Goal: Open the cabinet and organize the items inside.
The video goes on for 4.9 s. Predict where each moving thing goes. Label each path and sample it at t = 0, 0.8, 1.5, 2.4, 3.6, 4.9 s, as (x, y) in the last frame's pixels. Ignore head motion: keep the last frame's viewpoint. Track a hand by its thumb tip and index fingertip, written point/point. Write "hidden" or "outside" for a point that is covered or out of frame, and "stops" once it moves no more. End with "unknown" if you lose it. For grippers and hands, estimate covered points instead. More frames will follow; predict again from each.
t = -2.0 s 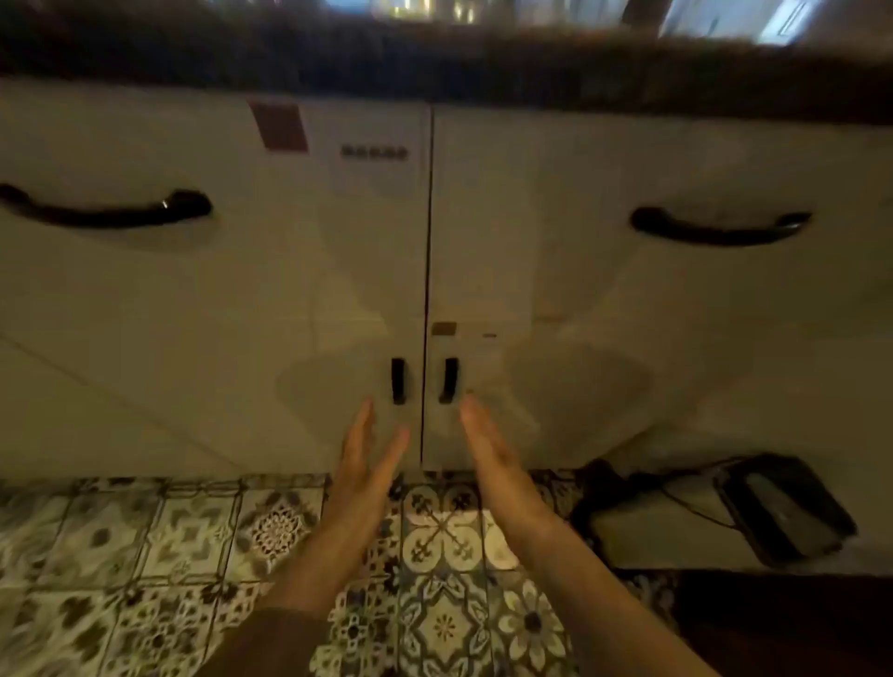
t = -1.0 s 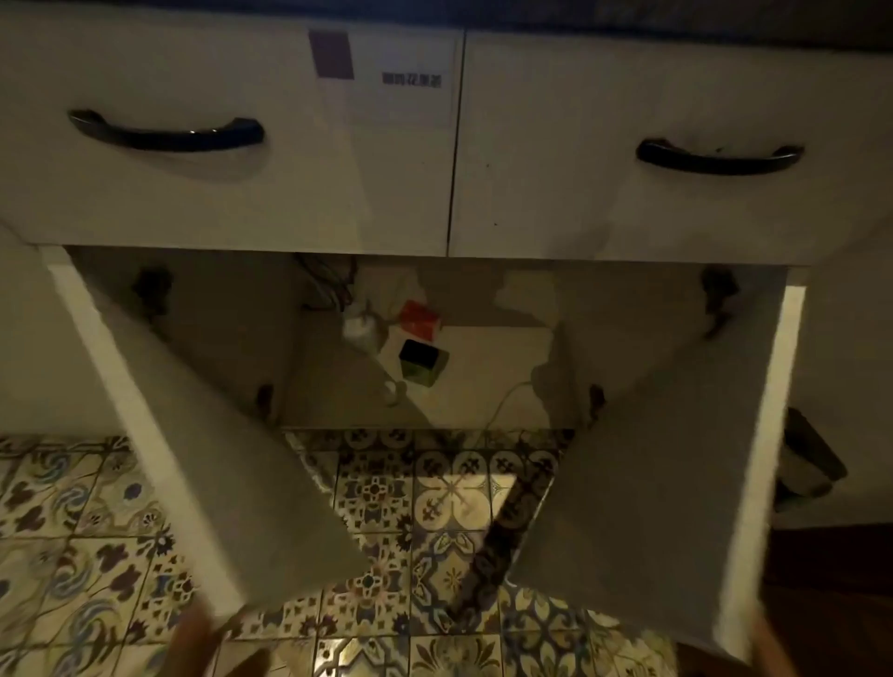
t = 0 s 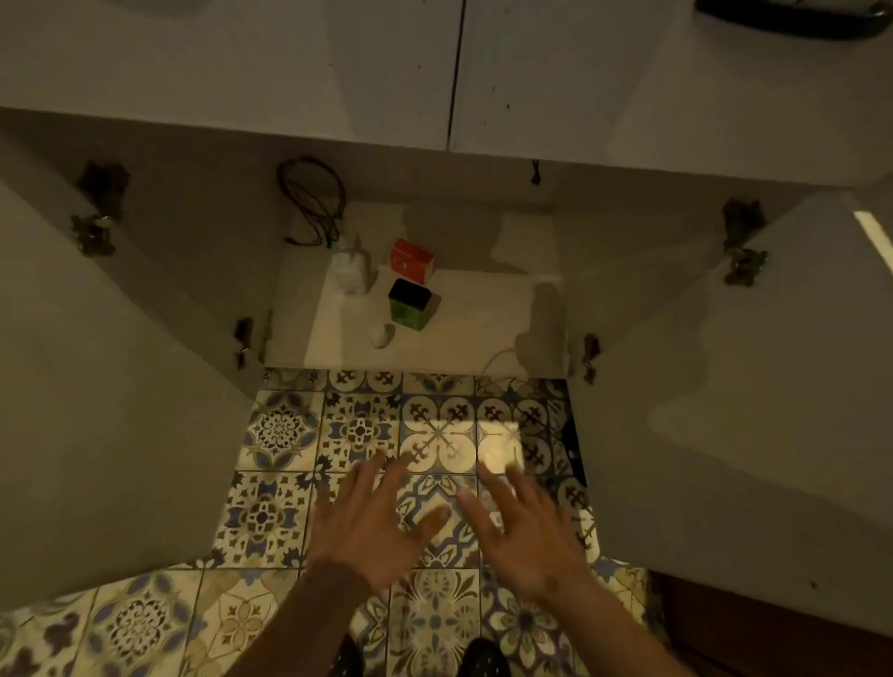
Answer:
small white pill bottle: (380, 335) (380, 335) (380, 335) (293, 271) (286, 253) (286, 253)
green tin with black lid: (409, 303) (409, 303) (409, 303) (320, 309) (278, 293) (278, 293)
red box: (412, 260) (412, 260) (412, 260) (412, 260) (412, 260) (299, 276)
white pump bottle: (350, 268) (350, 268) (350, 268) (350, 268) (350, 268) (288, 322)

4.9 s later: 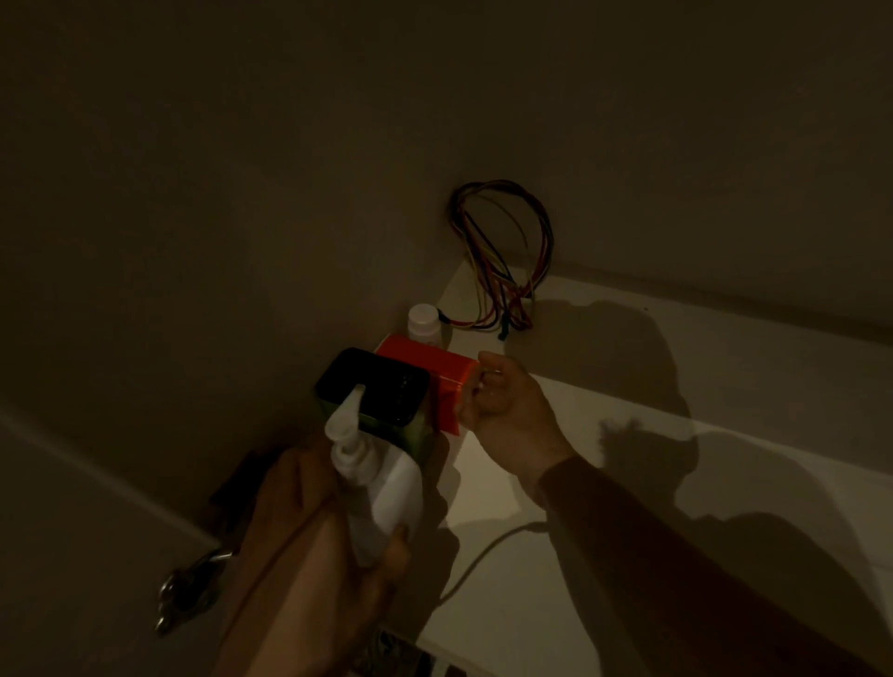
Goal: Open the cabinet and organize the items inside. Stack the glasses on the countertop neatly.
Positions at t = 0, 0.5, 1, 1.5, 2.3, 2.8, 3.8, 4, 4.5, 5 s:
white pump bottle: (377, 489) (371, 475) (358, 481) (358, 481) (358, 481) (358, 481) hidden hidden hidden hidden
left hand: (420, 554)/(362, 480) (394, 511)/(320, 438) (695, 587)/(626, 462) (844, 579)/(732, 432) unknown
right hand: (462, 405)/(473, 363) (467, 382)/(453, 370) (652, 492)/(659, 460) (836, 509)/(842, 458) unknown

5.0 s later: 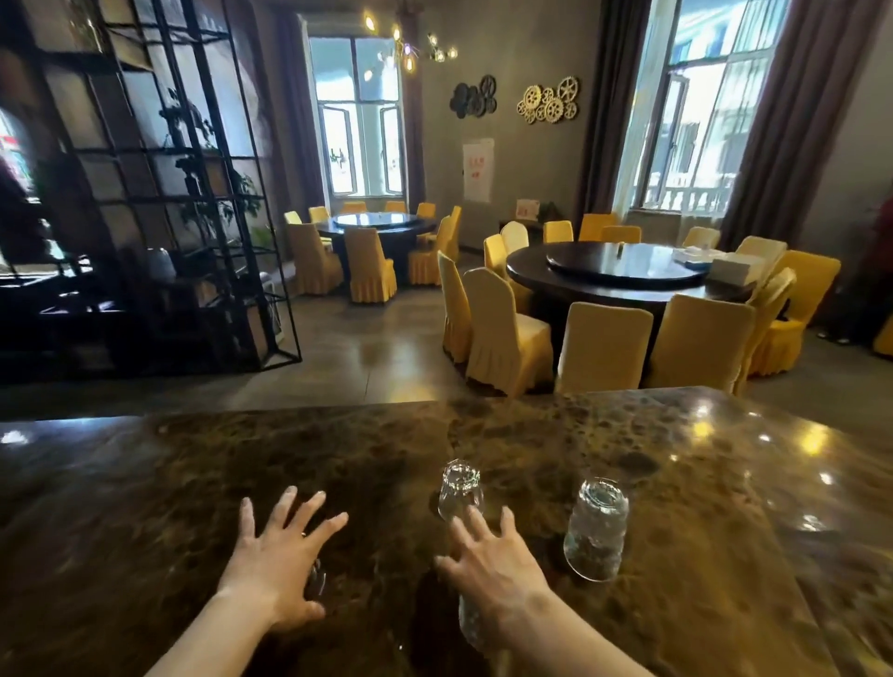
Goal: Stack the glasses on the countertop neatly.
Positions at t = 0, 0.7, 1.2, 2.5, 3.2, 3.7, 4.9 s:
short clear glass: (313, 575) (340, 502) (371, 527) (385, 509) (385, 509) (385, 509) (381, 553)
short clear glass: (460, 490) (460, 490) (460, 490) (467, 446) (482, 470) (475, 470) (369, 487)
tall textured glass: (477, 621) (456, 505) (499, 554) (487, 556) stops
tall textured glass: (596, 529) (596, 529) (596, 529) (595, 459) (575, 497) (545, 489) (545, 489)
left hand: (322, 605)/(344, 506) (361, 516)/(332, 471) (402, 566)/(360, 511) (488, 448)/(454, 416) (503, 488)/(475, 440) (405, 553)/(413, 478) (385, 574)/(408, 510)
right hand: (478, 596)/(446, 546) (442, 552)/(473, 485) (466, 600)/(494, 528) (580, 494)/(601, 425) (544, 536)/(572, 477) (474, 485)/(452, 429) (378, 500)/(347, 464)

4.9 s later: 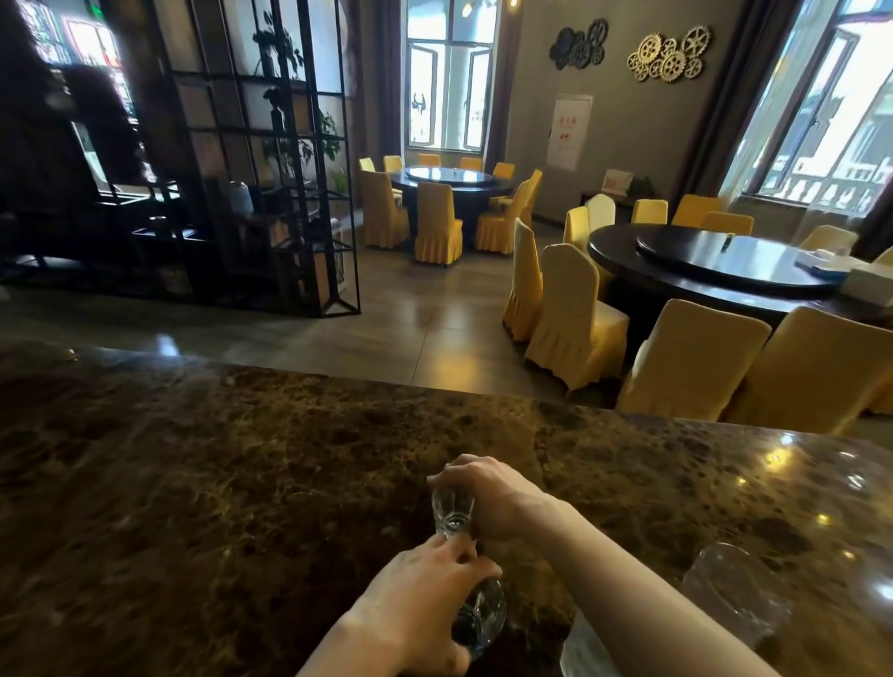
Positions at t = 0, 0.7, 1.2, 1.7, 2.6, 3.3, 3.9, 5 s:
short clear glass: (474, 614) (459, 608) (459, 608) (459, 608) (459, 608) (459, 608) (444, 614) hidden
short clear glass: (453, 508) (466, 515) (466, 515) (466, 515) (466, 515) (466, 515) (465, 521) outside
tall textured glass: (586, 649) (609, 640) (579, 618) (573, 605) (565, 595) stops
tall textured glass: (733, 593) (748, 610) (628, 517) (564, 492) (561, 505) stops
left hand: (475, 639)/(508, 559) outside/(672, 574) (619, 657)/(627, 552) (605, 644)/(613, 542) (511, 520)/(479, 453) (495, 513)/(494, 442) (465, 539)/(505, 493) outside
right hand: (463, 525)/(430, 474) (748, 644)/(705, 531) (615, 534)/(593, 456) (554, 520)/(535, 446) (601, 494)/(613, 458) (439, 667)/(446, 555) (442, 619)/(427, 560) unknown

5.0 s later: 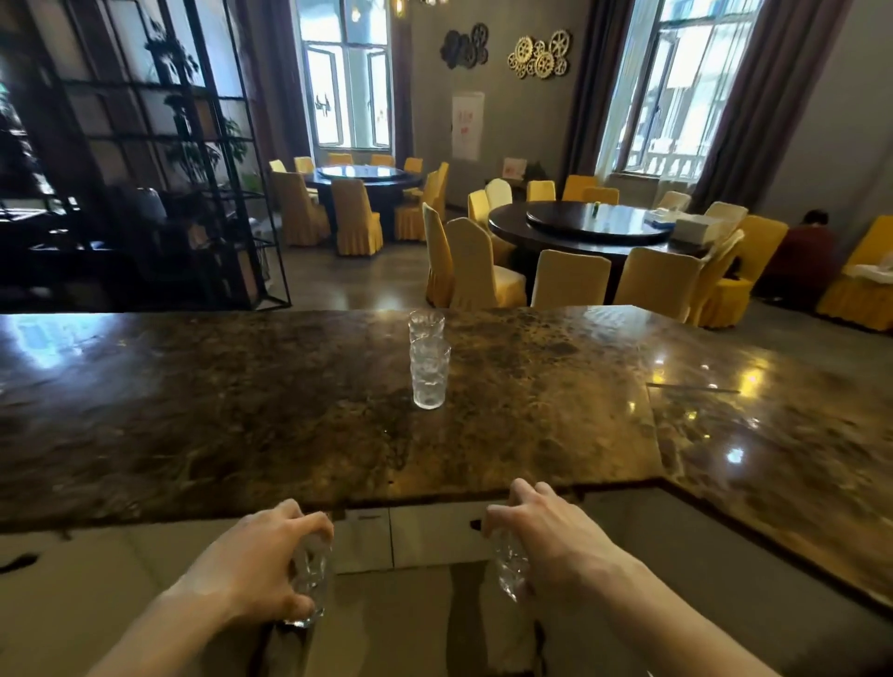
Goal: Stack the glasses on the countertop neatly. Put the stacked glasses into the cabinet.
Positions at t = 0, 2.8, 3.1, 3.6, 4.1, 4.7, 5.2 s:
short clear glass: (512, 561) (367, 630) stops
short clear glass: (307, 579) (369, 586) stops
left hand: (323, 610)/(342, 539) (377, 591)/(365, 563) (367, 618)/(351, 593) (380, 676)/(360, 643) outside/(370, 622) (293, 486)/(264, 377) (330, 425)/(313, 359)
right hand: (514, 585)/(480, 526) (369, 634)/(376, 603) (394, 630)/(409, 607) (391, 664)/(421, 641) outside/(457, 611) (353, 486)/(424, 384) (367, 418)/(415, 365)

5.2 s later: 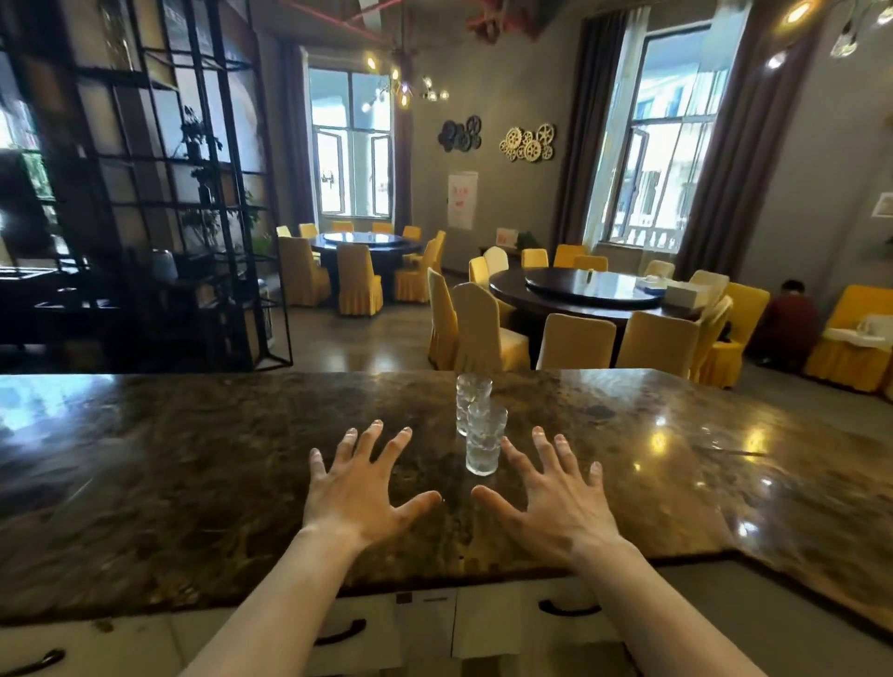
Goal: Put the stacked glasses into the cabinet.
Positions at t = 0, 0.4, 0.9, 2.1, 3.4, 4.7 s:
tall textured glass: (484, 438) (484, 438) (465, 461) (555, 523) outside (437, 655)
tall textured glass: (472, 398) (472, 398) (477, 400) (360, 527) outside outside
left hand: (436, 492)/(405, 424) (461, 408)/(443, 367) (473, 398)/(506, 374) (371, 546)/(383, 480) outside outside
right hand: (481, 486)/(505, 431) (477, 430)/(483, 381) (479, 428)/(456, 399) (552, 532)/(526, 464) outside outside/(425, 654)

